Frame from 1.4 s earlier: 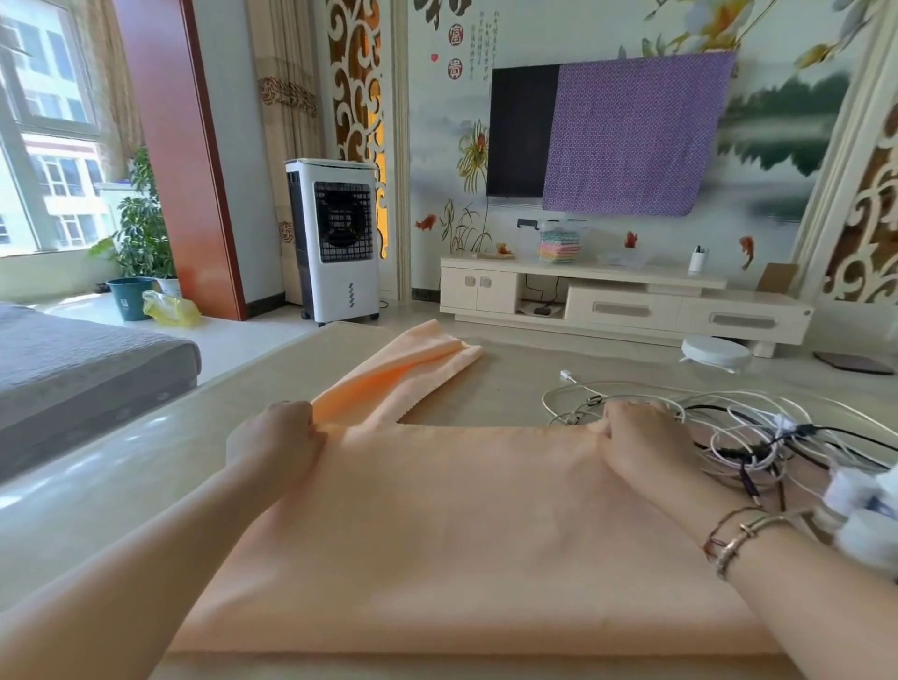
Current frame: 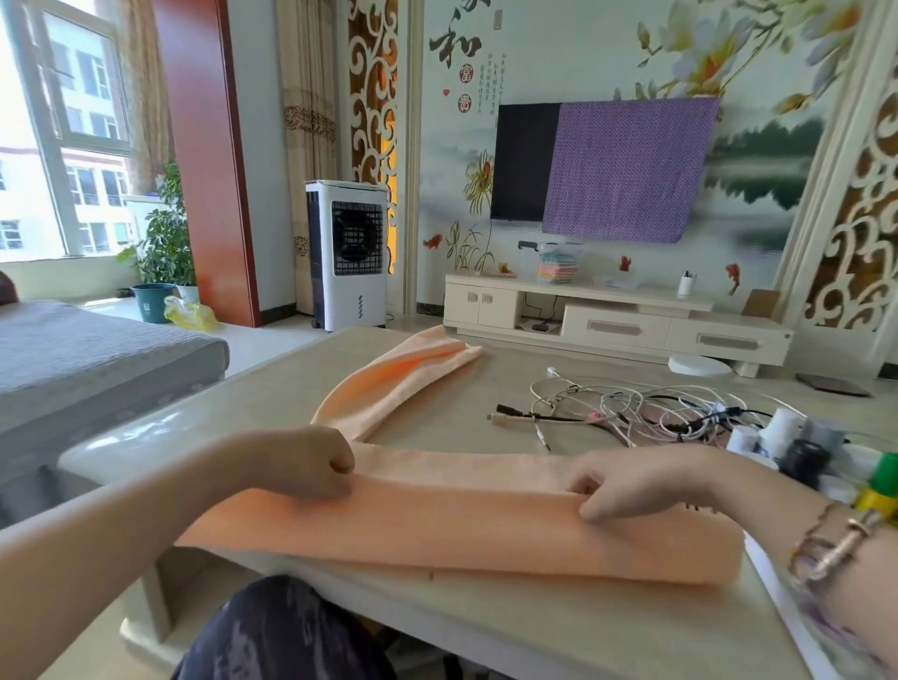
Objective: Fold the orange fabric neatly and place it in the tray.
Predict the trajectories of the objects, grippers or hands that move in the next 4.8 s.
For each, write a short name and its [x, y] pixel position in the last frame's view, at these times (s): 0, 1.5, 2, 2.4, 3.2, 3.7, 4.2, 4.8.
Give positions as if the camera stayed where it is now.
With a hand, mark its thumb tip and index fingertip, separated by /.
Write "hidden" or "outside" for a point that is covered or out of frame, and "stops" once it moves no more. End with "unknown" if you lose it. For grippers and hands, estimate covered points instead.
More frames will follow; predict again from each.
orange cloth: [463, 519] [430, 476] [405, 488] [370, 494] [361, 484] [348, 476] [434, 458] [443, 470]
left hand: [338, 477]/[318, 476] [539, 527]/[518, 460] [441, 457]/[448, 459] [405, 469]/[383, 468] [262, 460]/[197, 446] [290, 419]/[280, 423] [401, 382]/[406, 405] [407, 444]/[407, 418]
right hand: [588, 516]/[593, 512] [583, 432]/[584, 433] [452, 414]/[451, 423] [431, 437]/[421, 444] [377, 487]/[393, 442] [359, 492]/[390, 442] [370, 500]/[385, 443] [478, 443]/[469, 436]

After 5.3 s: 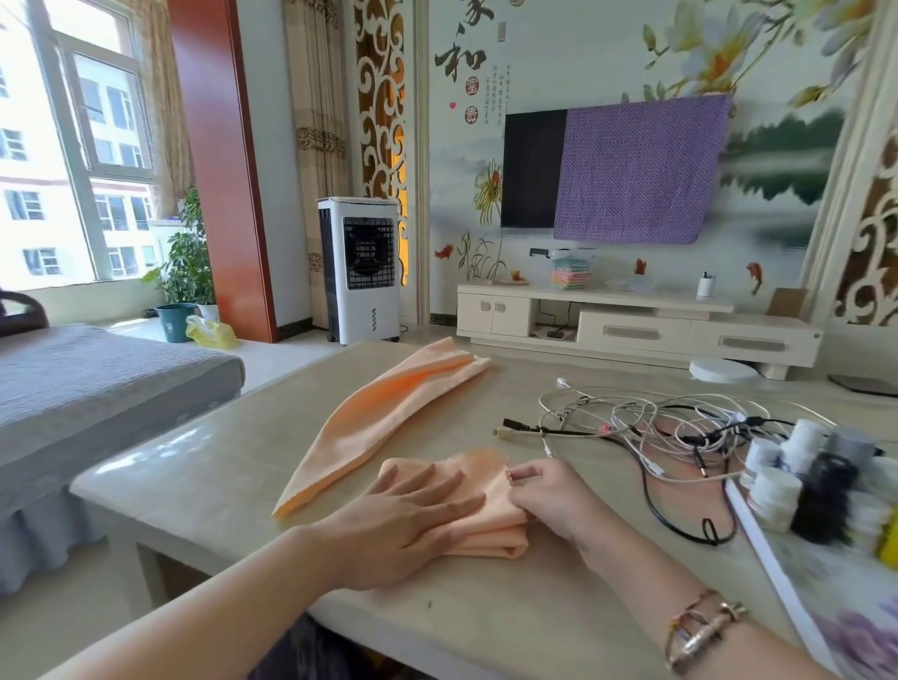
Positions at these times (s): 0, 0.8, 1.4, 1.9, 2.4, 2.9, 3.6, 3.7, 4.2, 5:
orange cloth: [474, 502] [487, 475] outside outside outside outside stops
orange cloth: [376, 409] [376, 409] [376, 409] [376, 409] [376, 409] [376, 409] [373, 390] [377, 387] [493, 414] [667, 494]
left hand: [464, 529]/[492, 496] [463, 506]/[508, 448] outside outside outside [738, 460]/[768, 460] [344, 453]/[350, 451] [352, 449]/[361, 452] [502, 456]/[520, 454] [588, 441]/[581, 420]
right hand: [509, 499]/[497, 483] [520, 458]/[521, 461] outside outside outside [859, 430]/[827, 396] [437, 439]/[429, 426] [433, 436]/[426, 436] [553, 429]/[530, 419] [664, 391]/[647, 426]

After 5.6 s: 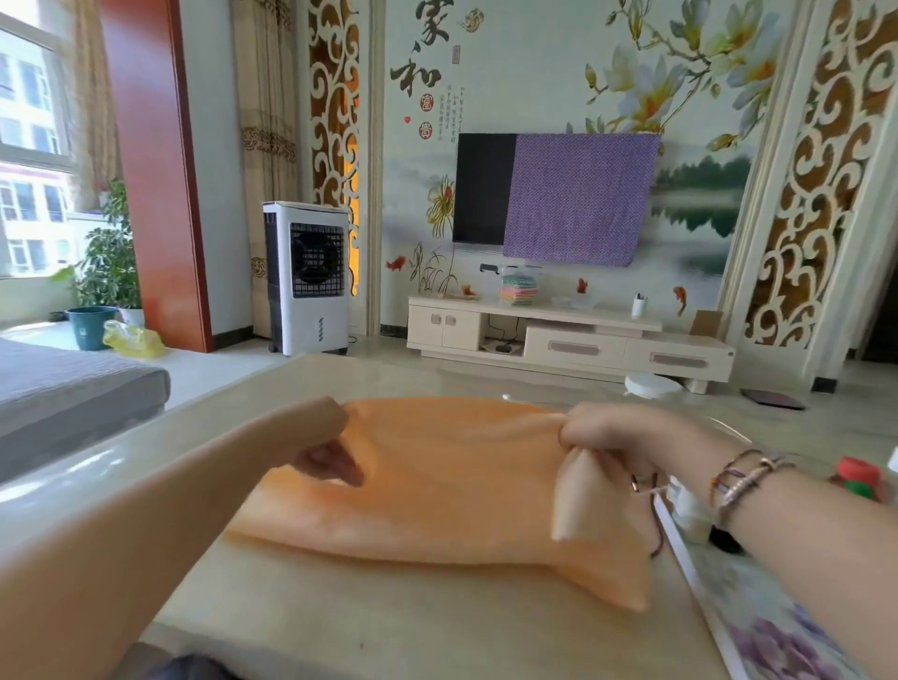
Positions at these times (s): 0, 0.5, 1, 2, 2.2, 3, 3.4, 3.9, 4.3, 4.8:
orange cloth: [449, 484] [424, 220] [405, 440] [364, 538] [369, 513] [378, 504] [370, 512] [363, 548] [370, 525] [370, 518]
left hand: [349, 434]/[353, 469] [296, 192]/[339, 163] [270, 448]/[262, 450] [202, 473]/[193, 489] [214, 457]/[209, 466] [266, 466]/[277, 461] [278, 582]/[308, 552] [199, 520]/[189, 537] [246, 487]/[240, 490] [270, 475]/[291, 449]
right hand: [576, 447]/[566, 456] [574, 241]/[552, 191] [561, 461]/[559, 472] [516, 454]/[525, 463] [507, 423]/[511, 436] [462, 454]/[466, 441] [493, 559]/[469, 529] [518, 515]/[517, 517] [519, 488]/[516, 492] [509, 476]/[514, 481]

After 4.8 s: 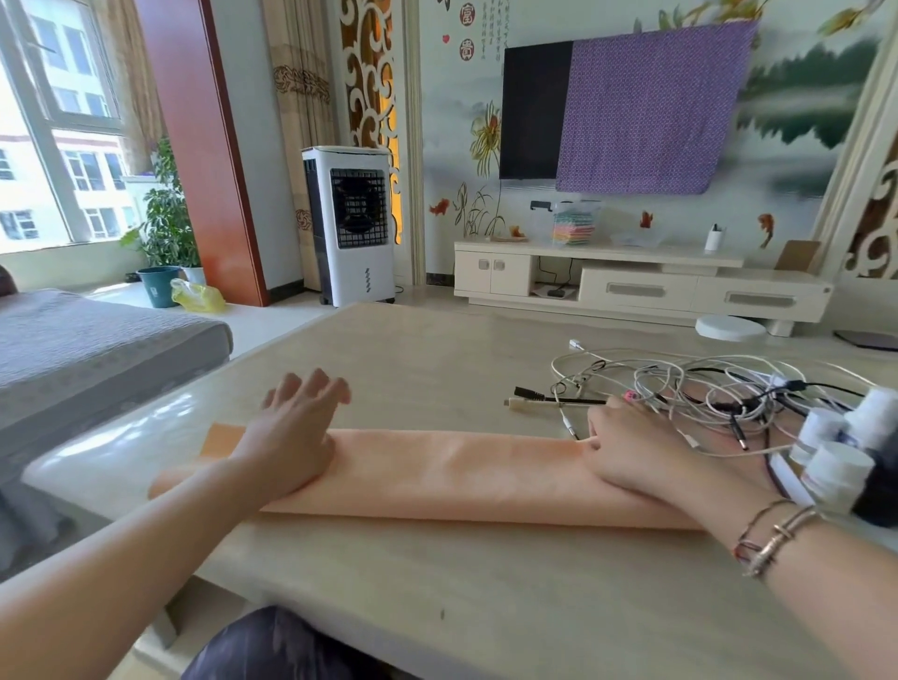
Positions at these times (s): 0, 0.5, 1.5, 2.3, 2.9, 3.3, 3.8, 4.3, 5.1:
orange cloth: [442, 477] [426, 474] [346, 479] [333, 475] [315, 478] [350, 447] [415, 478] [445, 476] [720, 370]
left hand: [331, 428]/[350, 400] [521, 493]/[520, 442] [361, 369]/[366, 450] [315, 436]/[303, 427] [237, 456]/[201, 453] [360, 386]/[360, 383] [400, 411]/[403, 398] [456, 454]/[441, 416] [615, 385]/[670, 333]
right hand: [591, 431]/[599, 436] [596, 459]/[621, 454] [415, 407]/[420, 423] [359, 477]/[367, 433] [344, 504]/[361, 434] [342, 488]/[356, 444] [459, 451]/[471, 425] [490, 452]/[498, 431] [704, 291]/[680, 311]

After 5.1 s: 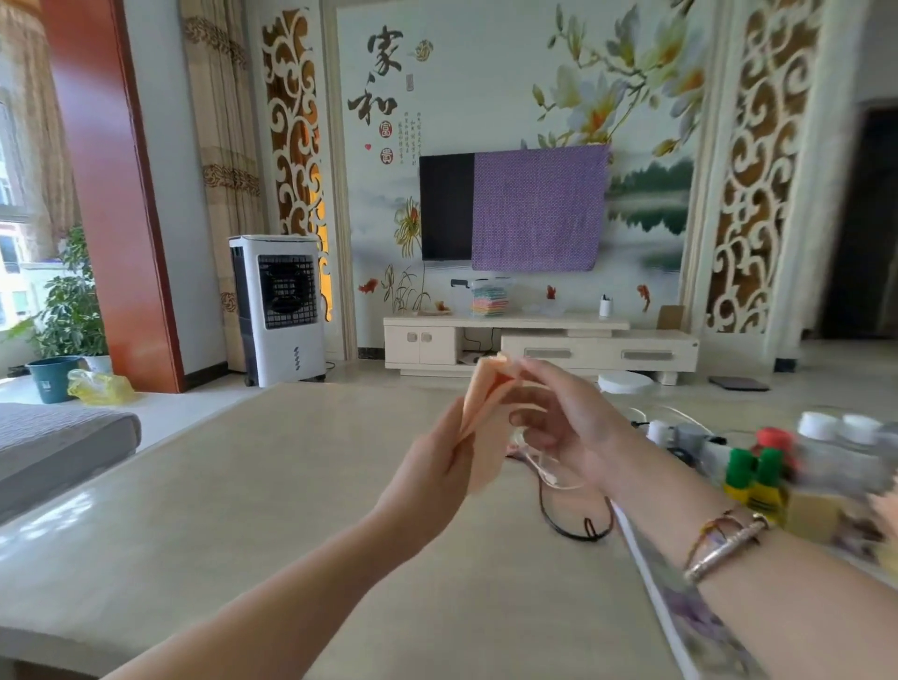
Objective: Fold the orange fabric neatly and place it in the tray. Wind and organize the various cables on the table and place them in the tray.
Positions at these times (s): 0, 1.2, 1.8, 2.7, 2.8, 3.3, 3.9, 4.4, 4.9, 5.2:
orange cloth: [487, 418] outside outside hidden hidden hidden hidden hidden hidden hidden
beige cable: [470, 459] [470, 459] [470, 459] [477, 461] [477, 459] [474, 467] [458, 501] [392, 428] [379, 407] [372, 426]
left hand: [467, 435]/[497, 395] outside [669, 455]/[693, 448] [436, 468]/[443, 455] [448, 458]/[448, 452] [408, 442]/[411, 439] [493, 485]/[463, 497] [396, 426]/[405, 421] [372, 402]/[380, 413] [373, 417]/[387, 415]
right hand: [515, 364]/[505, 379] outside [737, 422]/[725, 402] [511, 455]/[501, 459] [502, 456]/[495, 458] [516, 466]/[505, 469] [473, 476]/[466, 473] [510, 472]/[507, 450] [483, 413]/[482, 419] [410, 388]/[405, 393]

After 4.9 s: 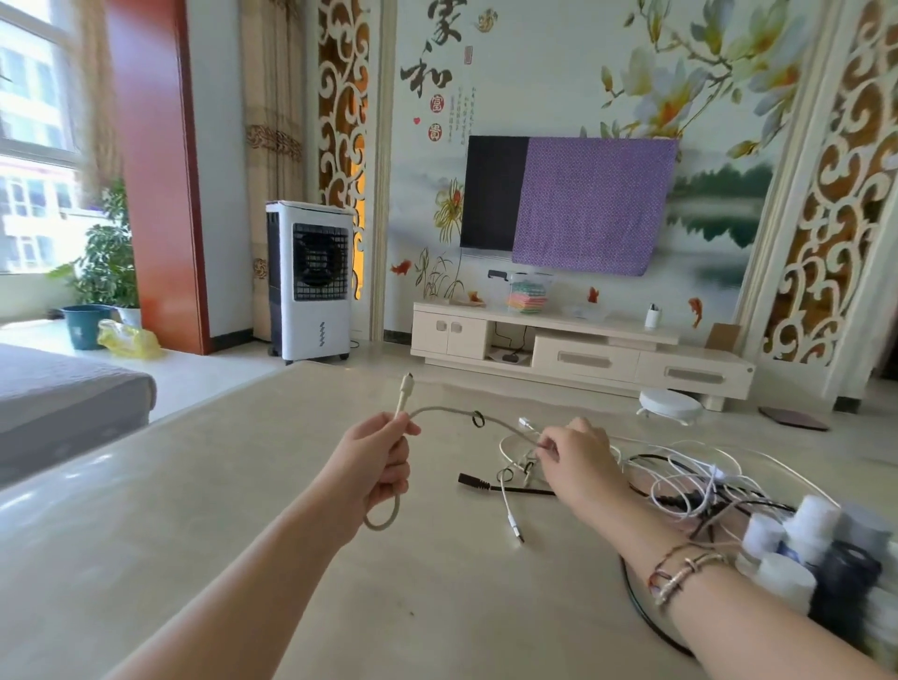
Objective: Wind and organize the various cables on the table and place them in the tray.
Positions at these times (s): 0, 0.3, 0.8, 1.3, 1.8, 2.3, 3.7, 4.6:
beige cable: [414, 421] [404, 446] [433, 476] [410, 472] [445, 531] [462, 556] [456, 503] [429, 480]
left hand: [409, 416]/[418, 432] [407, 433]/[425, 433] [451, 427]/[453, 451] [383, 388]/[391, 413] [469, 454]/[449, 476] [539, 555]/[496, 535] [486, 458]/[478, 485] [432, 425]/[436, 457]
right hand: [542, 442]/[539, 448] [460, 405]/[451, 408] [453, 485]/[462, 464] [527, 534]/[540, 540] [532, 506]/[513, 515] [509, 541]/[542, 552] [496, 504]/[508, 494] [510, 517]/[516, 497]

